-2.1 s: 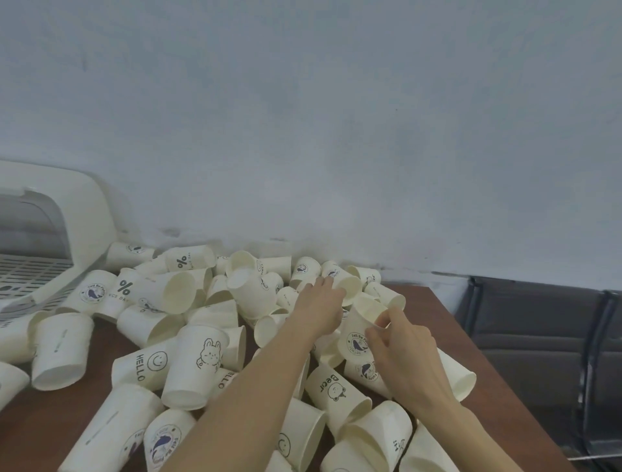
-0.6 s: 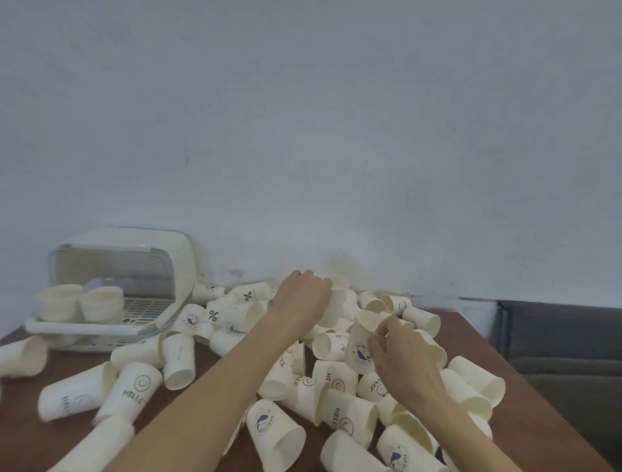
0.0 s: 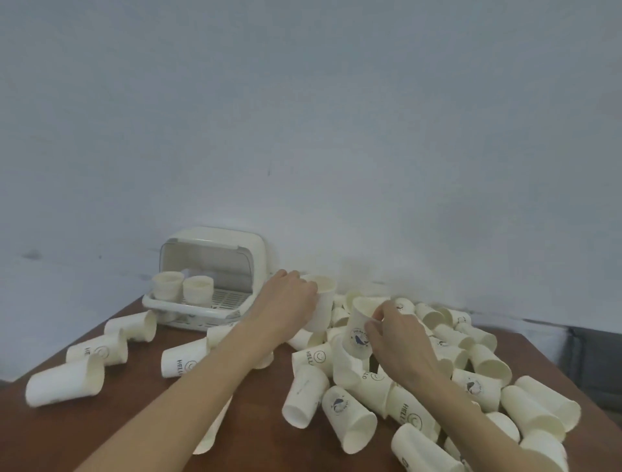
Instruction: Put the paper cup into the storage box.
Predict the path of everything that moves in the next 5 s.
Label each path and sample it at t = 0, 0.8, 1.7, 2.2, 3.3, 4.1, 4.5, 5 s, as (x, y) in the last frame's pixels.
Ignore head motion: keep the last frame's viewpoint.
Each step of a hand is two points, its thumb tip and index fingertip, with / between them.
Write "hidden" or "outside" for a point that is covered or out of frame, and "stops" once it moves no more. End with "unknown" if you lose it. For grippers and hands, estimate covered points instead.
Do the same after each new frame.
paper cup with blue whale logo: (363, 326) (277, 314) (206, 291) (204, 289) (193, 263) (196, 283) stops
white paper cup: (319, 302) (234, 305) (167, 270) (162, 257) (169, 282) stops
left hand: (315, 283)/(308, 290) (229, 292)/(226, 299) (148, 283)/(148, 284) (145, 255)/(150, 261) (145, 285)/(155, 280) (150, 291)/(158, 279) (138, 290)/(148, 283) (133, 310)/(152, 309)
right hand: (371, 317)/(375, 320) (282, 301)/(287, 304) (208, 282)/(213, 284) (205, 280)/(209, 284) (194, 255)/(197, 260) (201, 286)/(202, 285) (198, 294)/(197, 284) (207, 301)/(208, 292)

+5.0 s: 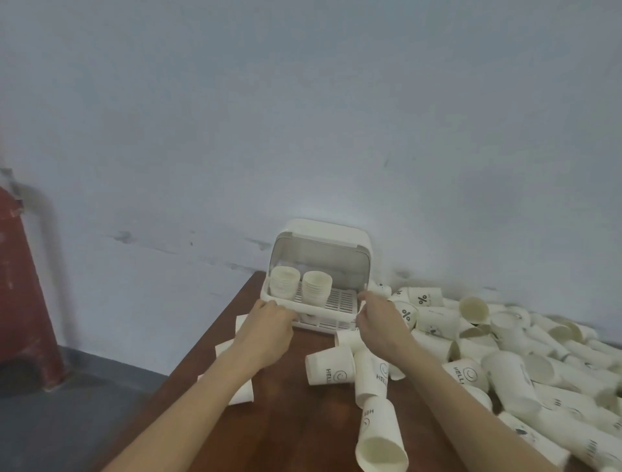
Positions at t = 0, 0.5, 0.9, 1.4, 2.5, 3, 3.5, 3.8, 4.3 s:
HELLO smiley paper cup: (330, 366) (330, 366) (330, 366) (337, 365) (378, 323) (421, 324) (463, 335) (476, 338) (490, 344)
left hand: (287, 316)/(300, 314) (317, 346)/(327, 340) (340, 361)/(361, 332) (329, 358)/(340, 339) (366, 340)/(369, 336) (406, 340)/(414, 334) (463, 342)/(459, 344) (477, 349)/(477, 350) (486, 365)/(494, 362)
right hand: (365, 311)/(358, 299) (399, 346)/(390, 329) (420, 367)/(410, 347) (418, 368)/(409, 348) (454, 364)/(443, 349) (513, 361)/(492, 342) (565, 365)/(539, 348) (589, 364)/(559, 348) (619, 369)/(587, 355)

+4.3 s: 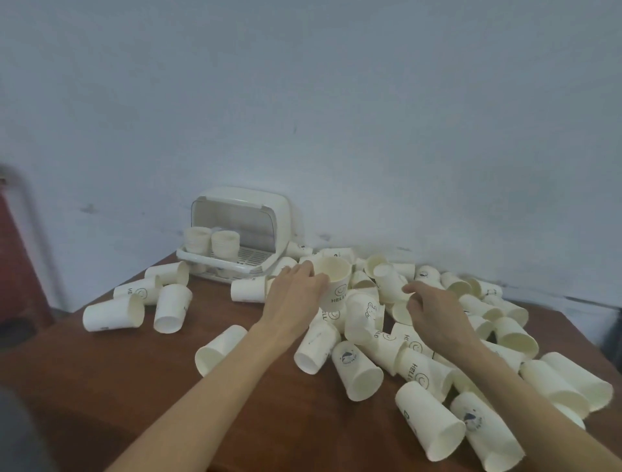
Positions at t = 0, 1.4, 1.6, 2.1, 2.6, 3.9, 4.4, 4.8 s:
HELLO smiley paper cup: (333, 282) (466, 280) (471, 278) (473, 278) (471, 277) (432, 286) (381, 276) (326, 265)
paper cup with blue whale logo: (506, 309) (506, 309) (506, 309) (501, 303) (514, 289) (456, 288) (414, 277) (368, 264)
left hand: (311, 294)/(315, 291) (435, 291)/(435, 293) (441, 286)/(440, 289) (446, 287)/(444, 287) (445, 286)/(443, 287) (402, 297)/(401, 297) (366, 274)/(360, 279) (323, 261)/(319, 265)
right hand: (417, 296)/(402, 287) (521, 314)/(505, 306) (527, 315)/(518, 311) (517, 311)/(516, 312) (530, 290)/(525, 298) (472, 278)/(473, 290) (429, 266)/(432, 278) (381, 258)/(384, 270)

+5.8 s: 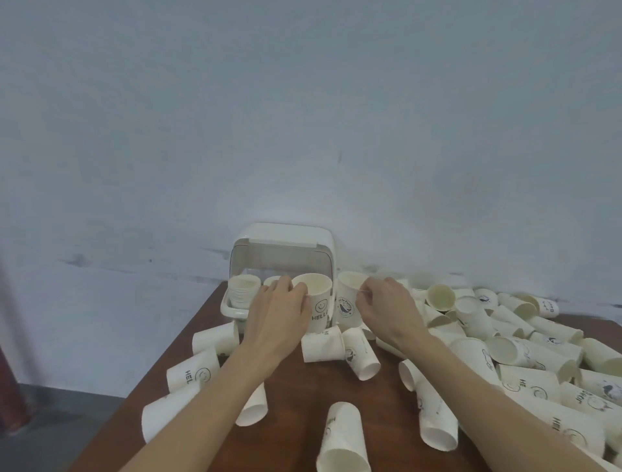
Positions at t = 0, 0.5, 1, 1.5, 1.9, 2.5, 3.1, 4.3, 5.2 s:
HELLO smiley paper cup: (315, 302) (265, 290) (242, 290) (239, 289) (237, 264) (242, 264) (247, 278) (251, 284) (252, 284)
paper cup with blue whale logo: (349, 299) (299, 278) (278, 266) (280, 275) (276, 277) (278, 269) (277, 270) (279, 280) (282, 281)
left hand: (306, 294)/(299, 301) (254, 285)/(249, 290) (231, 278)/(231, 281) (229, 289)/(225, 294) (226, 255)/(224, 258) (232, 258)/(233, 261) (231, 277)/(237, 276) (235, 289)/(238, 290) (238, 288)/(241, 288)
right hand: (364, 290)/(366, 300) (310, 270)/(312, 279) (285, 262)/(289, 273) (288, 281)/(284, 280) (288, 279)/(286, 278) (293, 277)/(288, 274) (291, 272)/(287, 267) (295, 286)/(289, 285) (296, 290)/(292, 288)

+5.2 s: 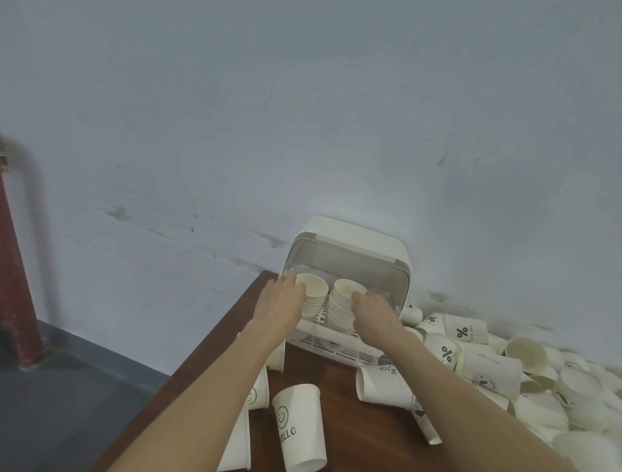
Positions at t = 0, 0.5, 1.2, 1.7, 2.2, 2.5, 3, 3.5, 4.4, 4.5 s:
HELLO smiley paper cup: (300, 426) (300, 426) (300, 426) (300, 426) (334, 427) (370, 426) (465, 415) (522, 371) outside outside
left hand: (296, 291)/(298, 291) (287, 307)/(300, 288) (305, 350)/(301, 355) (332, 398)/(313, 391) (350, 408)/(335, 405) (390, 415)/(372, 416) (498, 424)/(473, 422) (554, 385)/(529, 384) outside outside
right hand: (364, 310)/(359, 305) (361, 322)/(354, 306) (386, 354)/(381, 336) (419, 407)/(408, 378) (441, 443)/(427, 404) outside/(462, 446) (566, 471)/(551, 445) (618, 419)/(595, 397) outside outside

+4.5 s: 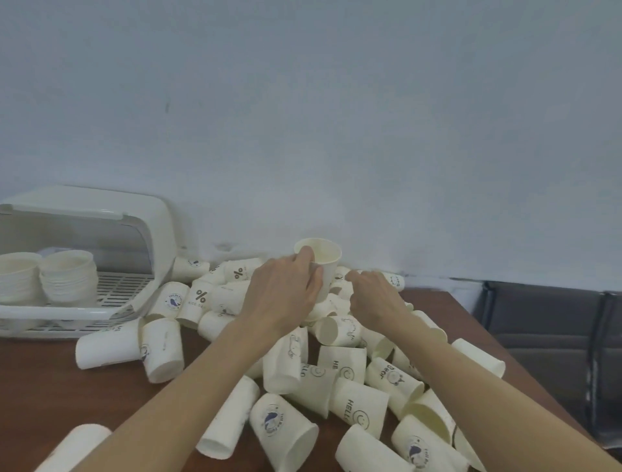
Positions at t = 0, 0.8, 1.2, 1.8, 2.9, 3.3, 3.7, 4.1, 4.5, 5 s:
HELLO smiley paper cup: (320, 267) (378, 270) (365, 263) (370, 266) (310, 314) (164, 346) (49, 342) outside outside outside
paper cup with black cartoon print: (391, 281) (391, 281) (379, 279) (399, 274) (363, 295) (248, 320) (146, 322) (84, 315) (55, 265) (60, 238)
left hand: (319, 261)/(308, 265) (385, 264)/(375, 269) (369, 258)/(362, 265) (374, 263)/(369, 269) (311, 310)/(301, 324) (129, 368)/(123, 391) outside outside outside outside
right hand: (363, 292)/(351, 279) (407, 285)/(394, 274) (394, 282)/(382, 272) (416, 278)/(409, 277) (388, 296)/(387, 299) (271, 327)/(276, 336) (158, 330)/(155, 323) (89, 323)/(89, 318) (55, 270)/(57, 274) (60, 245)/(63, 249)

